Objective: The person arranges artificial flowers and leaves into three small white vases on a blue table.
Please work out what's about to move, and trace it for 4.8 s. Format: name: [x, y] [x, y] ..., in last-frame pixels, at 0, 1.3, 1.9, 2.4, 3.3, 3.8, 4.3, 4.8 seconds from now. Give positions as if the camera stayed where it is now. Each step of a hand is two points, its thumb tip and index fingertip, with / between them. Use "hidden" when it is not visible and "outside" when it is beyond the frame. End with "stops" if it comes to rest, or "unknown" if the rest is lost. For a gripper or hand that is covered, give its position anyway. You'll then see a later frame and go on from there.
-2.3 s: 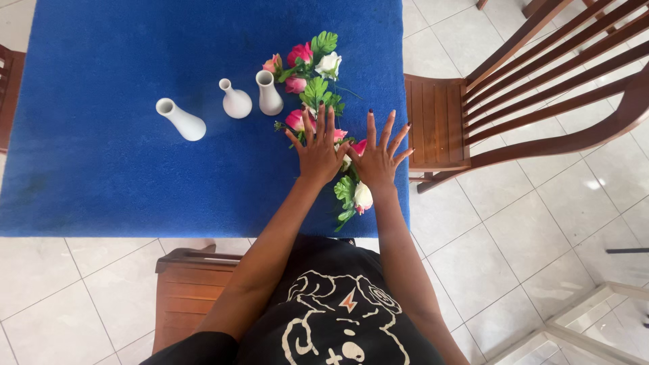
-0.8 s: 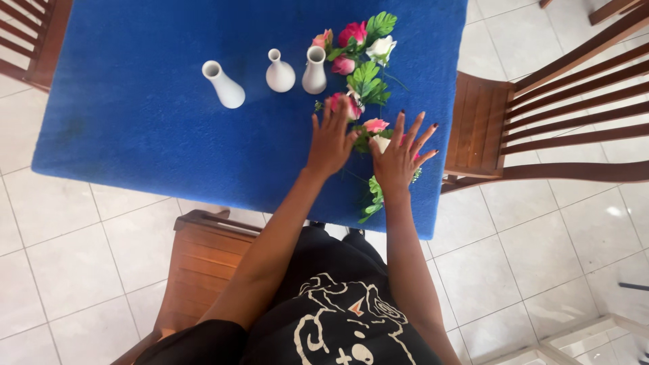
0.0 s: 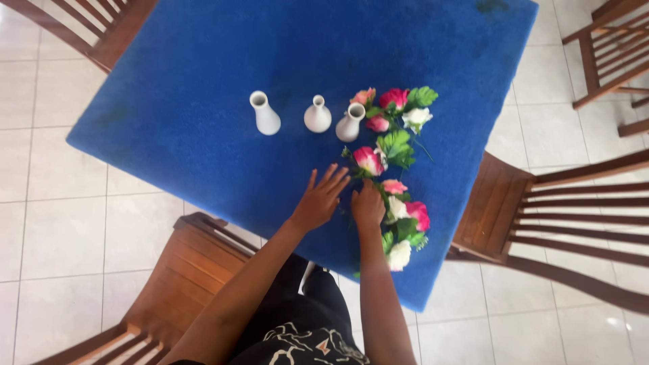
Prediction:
white flared vase: [265, 114] [297, 145] [275, 166] stops
large pink artificial rose: [368, 161] [368, 161] [410, 123] [358, 137] [359, 146] [332, 141] [343, 159] [346, 148]
left hand: [338, 200]/[347, 177] [298, 154]/[301, 132] [286, 147]/[288, 126] [298, 146]/[314, 140] [305, 148]/[310, 142] [304, 148]/[321, 123] [302, 147]/[320, 118] [301, 146]/[315, 116]
right hand: [354, 192]/[364, 181] [362, 189]/[372, 186] [356, 156]/[359, 151] [316, 139]/[323, 134] [319, 142]/[330, 135] [309, 148]/[319, 134] [312, 152]/[329, 135] [341, 165]/[348, 151]

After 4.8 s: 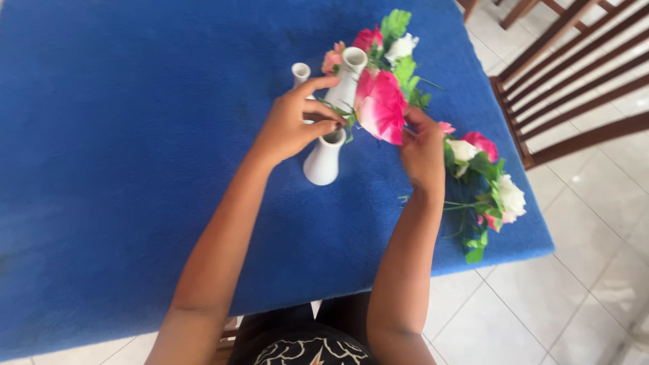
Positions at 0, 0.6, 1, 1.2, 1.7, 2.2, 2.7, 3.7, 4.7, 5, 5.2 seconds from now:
large pink artificial rose: [380, 107] [369, 58] [242, 36] [245, 18] [277, 39] [266, 45] [227, 39] [265, 10] [289, 21] [286, 27] [159, 6]
left hand: [335, 127]/[336, 82] [335, 91]/[312, 42] [275, 79]/[254, 48] [310, 81]/[314, 68] [347, 99]/[347, 106] [352, 109]/[346, 101] [329, 97]/[318, 96] [326, 112]/[312, 111] [339, 113]/[328, 81] [336, 110]/[325, 83] [257, 59]/[249, 65]
right hand: [385, 129]/[387, 108] [364, 137]/[371, 113] [323, 130]/[313, 120] [339, 123]/[329, 122] [371, 147]/[356, 150] [382, 148]/[364, 144] [349, 130]/[339, 129] [339, 145]/[330, 155] [360, 136]/[347, 150] [369, 133]/[355, 130] [345, 156]/[374, 91]

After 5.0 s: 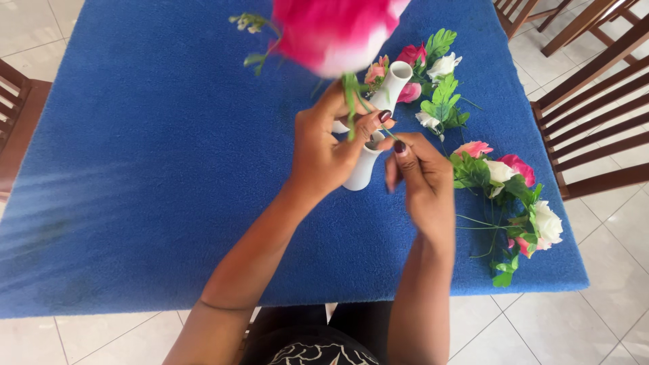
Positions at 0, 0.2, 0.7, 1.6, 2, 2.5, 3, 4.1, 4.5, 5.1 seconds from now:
white flared vase: [361, 168] [361, 168] [312, 133] [307, 127] [302, 121] stops
white round narrow-necked vase: [341, 124] [341, 124] [341, 124] [338, 118] [350, 147] [364, 153] stops
large pink artificial rose: [335, 35] [224, 10] outside outside [378, 15] [378, 14] [405, 20] [363, 76] [388, 100] [385, 102]
left hand: [377, 118]/[368, 90] [308, 64]/[299, 69] [272, 65]/[260, 70] [321, 88]/[310, 88] [361, 107]/[349, 104] [373, 109]/[363, 108] [380, 112]/[377, 108] [389, 121]/[345, 44] [401, 127]/[387, 79] [388, 119]/[397, 102]
right hand: [405, 142]/[390, 139] [378, 163]/[413, 102] [304, 123]/[321, 100] [361, 99]/[366, 85] [359, 130]/[368, 99] [393, 161]/[385, 146] [383, 158]/[369, 159] [399, 167]/[396, 153] [390, 155]/[387, 141] [395, 163]/[386, 156]

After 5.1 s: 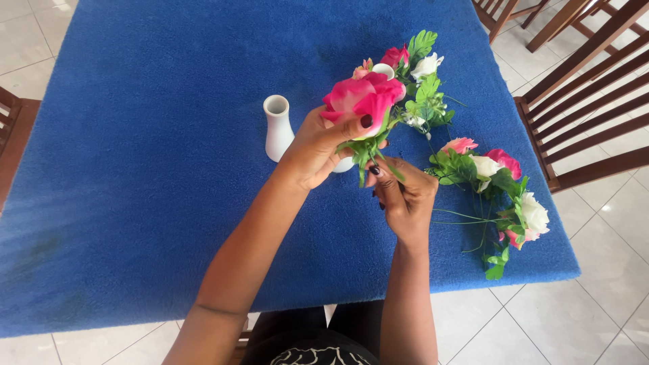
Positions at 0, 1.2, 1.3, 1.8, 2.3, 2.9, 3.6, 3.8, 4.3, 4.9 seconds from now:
large pink artificial rose: [363, 106] [388, 76] [399, 84] [349, 61] [377, 75] [327, 50] [351, 49] [339, 44] [374, 64] [441, 24]
left hand: [365, 123]/[376, 105] [381, 138]/[384, 126] [381, 138]/[382, 130] [367, 122]/[372, 117] [366, 130]/[368, 117] [350, 106]/[351, 92] [351, 106]/[348, 93] [339, 101]/[337, 99] [365, 122]/[357, 113] [341, 105]/[347, 70]
right hand: [376, 165]/[368, 158] [382, 157]/[368, 155] [382, 156]/[370, 152] [376, 159]/[363, 155] [365, 160]/[352, 162] [372, 160]/[354, 156] [360, 162]/[346, 158] [376, 162]/[373, 139] [368, 109]/[381, 83] [402, 51]/[431, 16]

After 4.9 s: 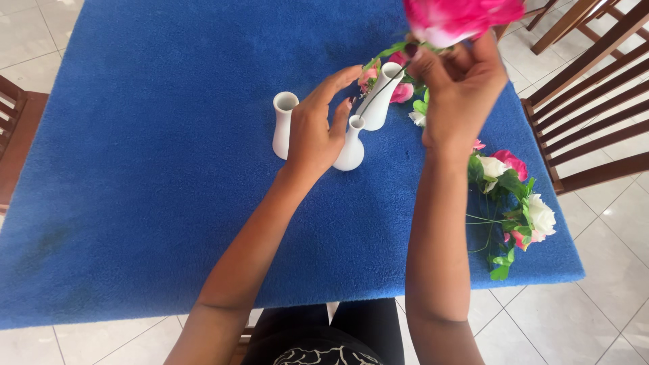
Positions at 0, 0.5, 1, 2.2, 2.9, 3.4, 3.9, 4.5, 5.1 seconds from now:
large pink artificial rose: [456, 20] [378, 67] [369, 72] [363, 69] stops
white artificial rose with leaves: [418, 116] [418, 116] [418, 116] [473, 95] [459, 96] [471, 83] [488, 81] [506, 90] [492, 75]
left hand: [349, 101]/[357, 66] [339, 94]/[324, 45] [343, 104]/[332, 49] [406, 145]/[414, 116] [424, 145]/[430, 140] [421, 136]/[423, 131] [426, 139]/[428, 134] [427, 148]/[430, 145] [414, 137]/[421, 123]
right hand: [414, 47]/[444, 12] [360, 102]/[373, 83] [353, 120]/[371, 97] [429, 151]/[424, 142] [417, 168]/[401, 169] [408, 178]/[393, 167] [417, 174]/[412, 159] [419, 174]/[408, 161] [410, 173]/[394, 158]

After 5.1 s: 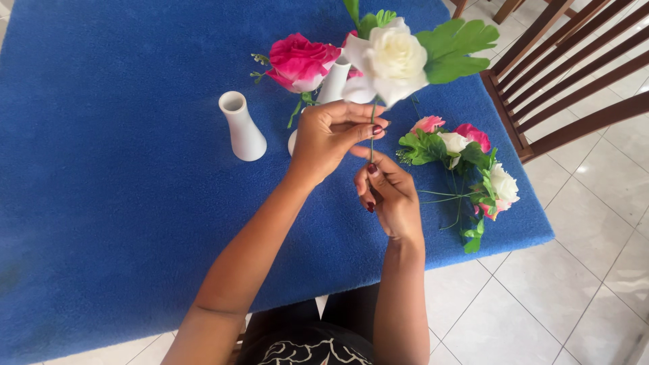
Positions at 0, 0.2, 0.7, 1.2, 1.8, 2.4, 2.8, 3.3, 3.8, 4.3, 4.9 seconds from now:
white artificial rose with leaves: [392, 62] [386, 60] [395, 62] [388, 53] [395, 56] [412, 56] [403, 59] [367, 61] [372, 73] [365, 73] [374, 23]
left hand: [372, 128]/[377, 112] [371, 124]/[376, 109] [378, 127]/[380, 113] [375, 129]/[379, 115] [375, 128]/[381, 115] [374, 129]/[385, 110] [374, 128]/[383, 113] [361, 117]/[371, 107] [360, 122]/[363, 123] [343, 120]/[346, 114] [295, 89]/[299, 55]
right hand: [372, 165]/[355, 151] [371, 164]/[356, 153] [376, 162]/[365, 153] [374, 162]/[356, 157] [369, 161]/[355, 158] [370, 161]/[358, 154] [368, 161]/[359, 150] [361, 165]/[346, 161] [364, 161]/[351, 161] [363, 115]/[414, 42] [360, 67]/[390, 43]

